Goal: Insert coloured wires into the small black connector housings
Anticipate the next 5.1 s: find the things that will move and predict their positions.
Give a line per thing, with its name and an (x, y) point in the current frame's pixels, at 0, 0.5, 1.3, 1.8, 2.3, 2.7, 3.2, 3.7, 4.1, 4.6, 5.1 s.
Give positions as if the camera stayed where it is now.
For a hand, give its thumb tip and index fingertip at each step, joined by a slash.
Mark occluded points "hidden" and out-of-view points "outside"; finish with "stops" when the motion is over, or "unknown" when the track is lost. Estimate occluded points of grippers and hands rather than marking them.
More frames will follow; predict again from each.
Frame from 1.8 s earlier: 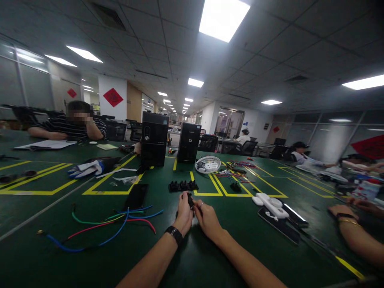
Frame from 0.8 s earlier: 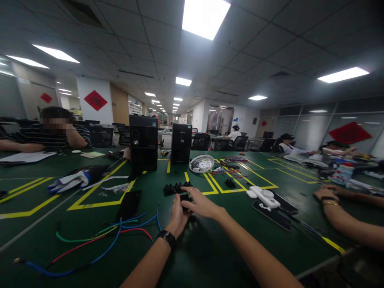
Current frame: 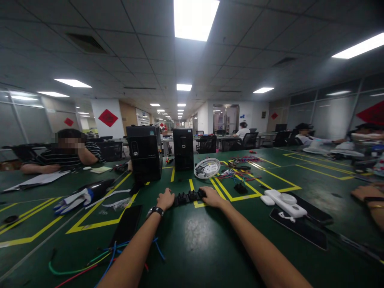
black connector housing: (202, 194) (226, 192) stops
black connector housing: (241, 188) (238, 187) (176, 220) (144, 265) (220, 239) (266, 205) (176, 224) (180, 234) (169, 226) (156, 221) (156, 219)
black connector housing: (182, 201) (196, 198) stops
black connector housing: (185, 198) (204, 196) stops
black connector housing: (193, 196) (214, 194) stops
long blue wire: (112, 260) (112, 260) outside outside (236, 273) (285, 261) (290, 266) (272, 247) (202, 200) (175, 225) (177, 224)
green-yellow wire: (75, 271) (75, 271) (118, 253) (129, 267) (181, 244) (255, 227) (243, 239) stops
red wire: (78, 276) (78, 276) (78, 276) (118, 285) (182, 258) (219, 251) (268, 241) stops
short blue wire: (157, 248) (157, 248) (157, 248) (115, 253) (181, 230) (220, 225) (239, 225) stops
thin green wire: (102, 255) (102, 255) (102, 255) (121, 271) (200, 234) (230, 235) (267, 236) stops
right hand: (202, 192)/(203, 187) (234, 188)/(235, 184) (180, 216)/(174, 205) (153, 262)/(137, 260) (225, 238)/(212, 235) (266, 206)/(256, 195) (182, 234)/(181, 212) (250, 263)/(247, 264) (204, 204)/(202, 202) (177, 232)/(169, 222) (177, 231)/(170, 222)

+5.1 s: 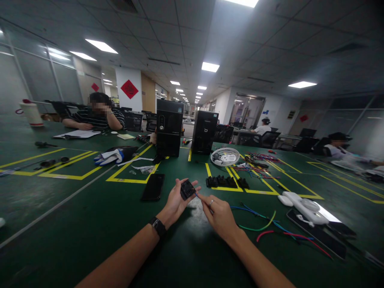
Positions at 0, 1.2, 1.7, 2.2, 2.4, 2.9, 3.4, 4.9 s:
black connector housing: (187, 190) (186, 192) (184, 192) (186, 195) (183, 185) (177, 183) stops
black connector housing: (211, 182) (211, 182) (211, 182) (211, 182) (211, 182) (211, 182) (214, 182) (200, 193)
long blue wire: (201, 198) (191, 202) (200, 173) (99, 201) stops
green-yellow wire: (263, 229) (263, 229) (263, 229) (263, 229) (263, 229) (263, 229) (275, 222) (244, 213)
left hand: (179, 178)/(187, 180) (183, 181)/(188, 184) (176, 181)/(181, 183) (185, 178)/(186, 183) (185, 172)/(186, 179) (184, 172)/(182, 172) (222, 189)/(217, 181) (200, 185)/(198, 181)
right hand: (204, 204)/(197, 195) (199, 205)/(191, 202) (198, 180)/(194, 178) (198, 187)/(194, 185) (241, 199)/(237, 196) (305, 232)/(292, 223) (243, 222)/(242, 220) (212, 201)/(208, 195)

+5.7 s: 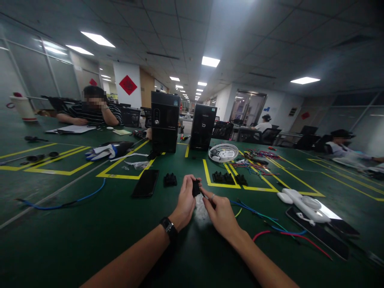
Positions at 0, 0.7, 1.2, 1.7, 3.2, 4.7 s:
black connector housing: (196, 187) (197, 183) (211, 194) (196, 196) (186, 176) (184, 178)
black connector housing: (218, 178) (218, 178) (218, 178) (218, 178) (208, 183) (201, 199)
green-yellow wire: (238, 213) (235, 216) (165, 166) (116, 201) stops
left hand: (191, 176)/(195, 179) (190, 173)/(192, 176) (204, 185)/(209, 190) (190, 179)/(199, 182) (193, 177)/(192, 176) (203, 190)/(209, 189)
right hand: (204, 198)/(199, 185) (208, 195)/(204, 199) (165, 172)/(164, 174) (177, 180)/(175, 168) (208, 193)/(205, 172) (290, 215)/(284, 213)

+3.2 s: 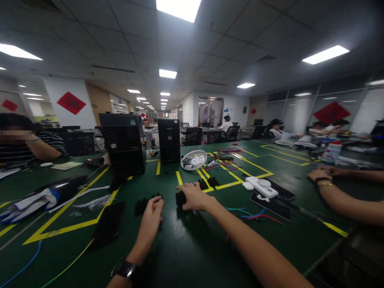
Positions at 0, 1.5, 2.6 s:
black connector housing: (181, 199) (175, 220) (170, 213)
left hand: (162, 199)/(162, 198) (175, 210)/(181, 206) (164, 205)/(169, 201)
right hand: (182, 210)/(176, 189) (250, 204)/(247, 203) (188, 215)/(179, 208)

